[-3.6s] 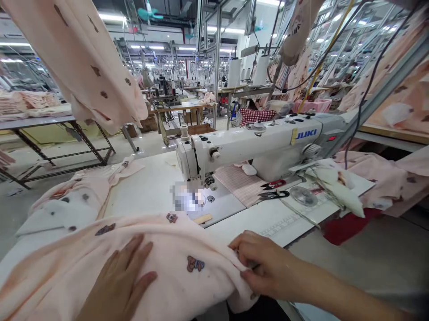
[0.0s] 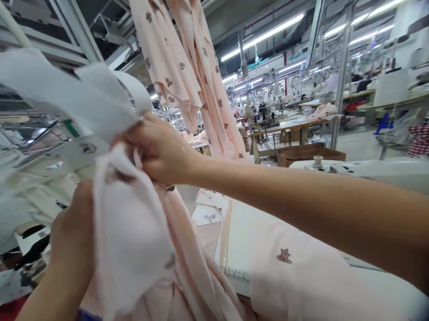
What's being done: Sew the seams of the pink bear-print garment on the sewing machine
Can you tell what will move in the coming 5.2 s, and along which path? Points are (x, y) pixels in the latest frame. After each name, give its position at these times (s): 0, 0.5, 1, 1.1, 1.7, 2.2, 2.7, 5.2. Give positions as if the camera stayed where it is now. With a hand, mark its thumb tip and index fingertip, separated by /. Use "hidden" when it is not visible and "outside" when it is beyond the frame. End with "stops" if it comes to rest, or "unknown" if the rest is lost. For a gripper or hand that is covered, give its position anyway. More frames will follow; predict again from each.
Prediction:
large pink bear-print garment panel: (302, 276) (302, 276) (302, 276) (302, 276) (318, 298) (320, 309) (317, 301) (293, 300)

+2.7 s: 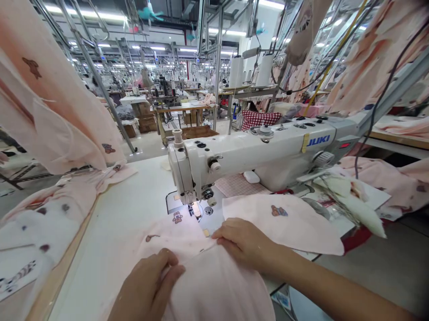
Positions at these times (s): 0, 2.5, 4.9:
large pink bear-print garment panel: (191, 281) (179, 290) (172, 263)
left hand: (177, 265)/(175, 271) (186, 225)/(186, 229) (188, 245)/(196, 234)
right hand: (219, 240)/(212, 240) outside (239, 307)/(234, 302)

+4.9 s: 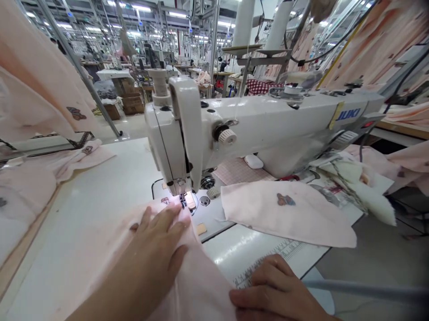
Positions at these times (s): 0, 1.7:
large pink bear-print garment panel: (158, 272) (137, 238)
left hand: (179, 245)/(189, 230) (163, 206)/(164, 193)
right hand: outside/(241, 319) (193, 228)/(183, 224)

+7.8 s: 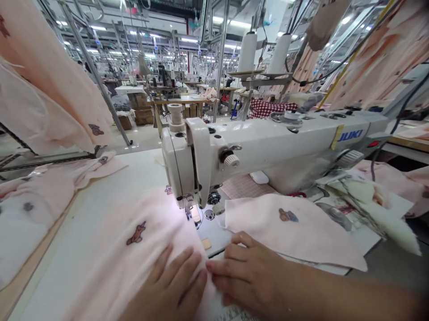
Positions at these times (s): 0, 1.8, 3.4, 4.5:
large pink bear-print garment panel: (137, 263) outside (103, 317) (89, 315)
left hand: (203, 303)/(205, 276) (195, 308)/(198, 282) (140, 198)/(130, 180) (148, 280)/(163, 291)
right hand: (222, 293)/(218, 282) outside outside/(203, 282) outside

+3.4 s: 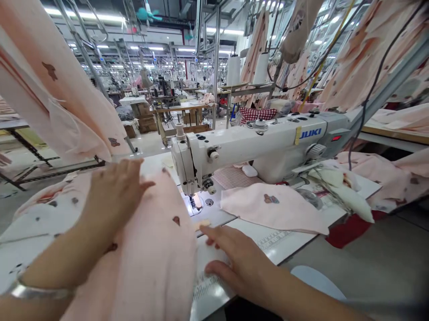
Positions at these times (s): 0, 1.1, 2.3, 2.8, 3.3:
large pink bear-print garment panel: (144, 254) (135, 255) (144, 260) (146, 260) (138, 255)
left hand: (159, 186)/(151, 175) (168, 240)/(178, 242) (185, 224)/(187, 226) (187, 220)/(184, 228) (188, 239)/(195, 229)
right hand: (211, 273)/(204, 237) outside (201, 289)/(196, 289) (212, 276)/(207, 279) (212, 268)/(206, 271)

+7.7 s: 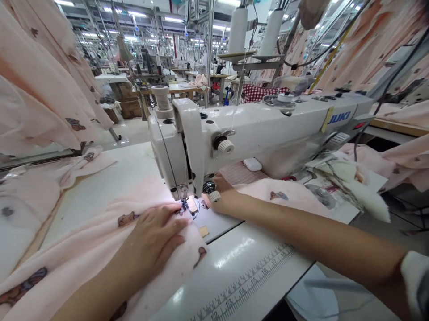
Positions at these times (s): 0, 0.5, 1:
large pink bear-print garment panel: (111, 254) (117, 240) (146, 262)
left hand: (178, 235)/(189, 224) (177, 222)/(186, 215) (180, 263)/(185, 238)

